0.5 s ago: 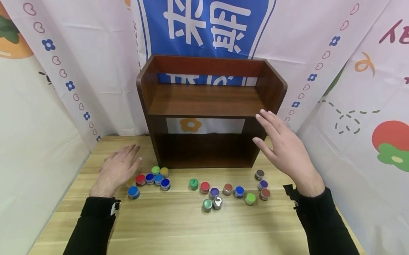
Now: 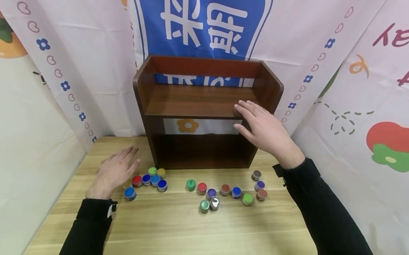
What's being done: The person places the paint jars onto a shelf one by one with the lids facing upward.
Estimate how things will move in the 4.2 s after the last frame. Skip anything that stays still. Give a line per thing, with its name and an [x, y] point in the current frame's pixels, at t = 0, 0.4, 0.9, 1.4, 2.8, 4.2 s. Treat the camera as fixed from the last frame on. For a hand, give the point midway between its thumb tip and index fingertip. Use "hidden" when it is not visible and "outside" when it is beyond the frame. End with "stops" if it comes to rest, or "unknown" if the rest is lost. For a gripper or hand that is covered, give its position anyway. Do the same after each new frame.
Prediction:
red-lidded paint jar: [137, 181] [137, 181] [137, 181] [137, 179] [133, 169] [146, 152]
left hand: [133, 155] [136, 161] [136, 178] [134, 179] [131, 169] [145, 153]

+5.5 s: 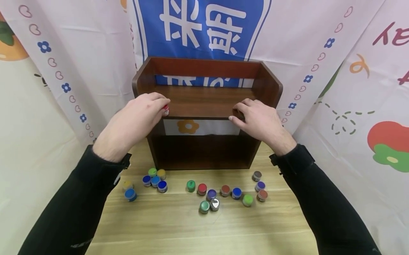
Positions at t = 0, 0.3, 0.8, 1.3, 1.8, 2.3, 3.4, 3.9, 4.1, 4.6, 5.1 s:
left hand: [163, 111] [165, 109] [165, 111] [159, 110] [160, 117] [159, 137] [163, 176] [159, 186] [158, 188] [159, 189] [166, 191]

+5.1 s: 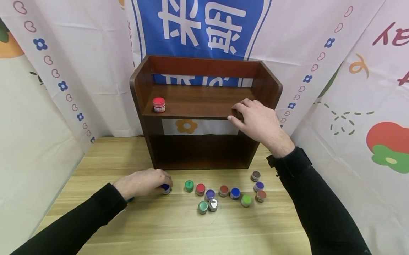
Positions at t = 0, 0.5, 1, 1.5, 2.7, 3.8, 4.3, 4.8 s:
dark blue-lidded paint jar: [166, 188] [168, 188] [171, 173] [168, 156] [169, 119] [172, 103] [172, 105] [171, 107]
left hand: [164, 191] [166, 190] [167, 176] [166, 159] [164, 121] [168, 103] stops

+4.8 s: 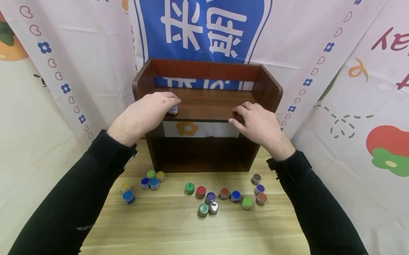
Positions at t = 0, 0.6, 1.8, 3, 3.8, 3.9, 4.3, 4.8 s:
left hand: [168, 107] [168, 110] [172, 110] [168, 143] [167, 159] [167, 161] [164, 167] [160, 173]

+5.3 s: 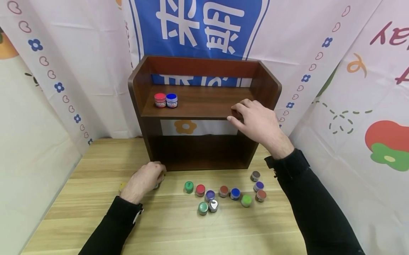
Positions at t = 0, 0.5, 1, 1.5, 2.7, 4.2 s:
yellow-lidded paint jar: [162, 176] [165, 171] [169, 166] hidden [169, 162] [169, 162]
left hand: [158, 175] [162, 170] [165, 165] [167, 164] [162, 171] [158, 182]

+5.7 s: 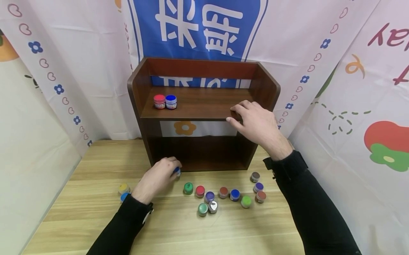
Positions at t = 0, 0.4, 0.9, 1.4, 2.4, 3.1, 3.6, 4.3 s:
left hand: [175, 171] [175, 164] [175, 162] [175, 163] [184, 174] [184, 191] [185, 192] [184, 184]

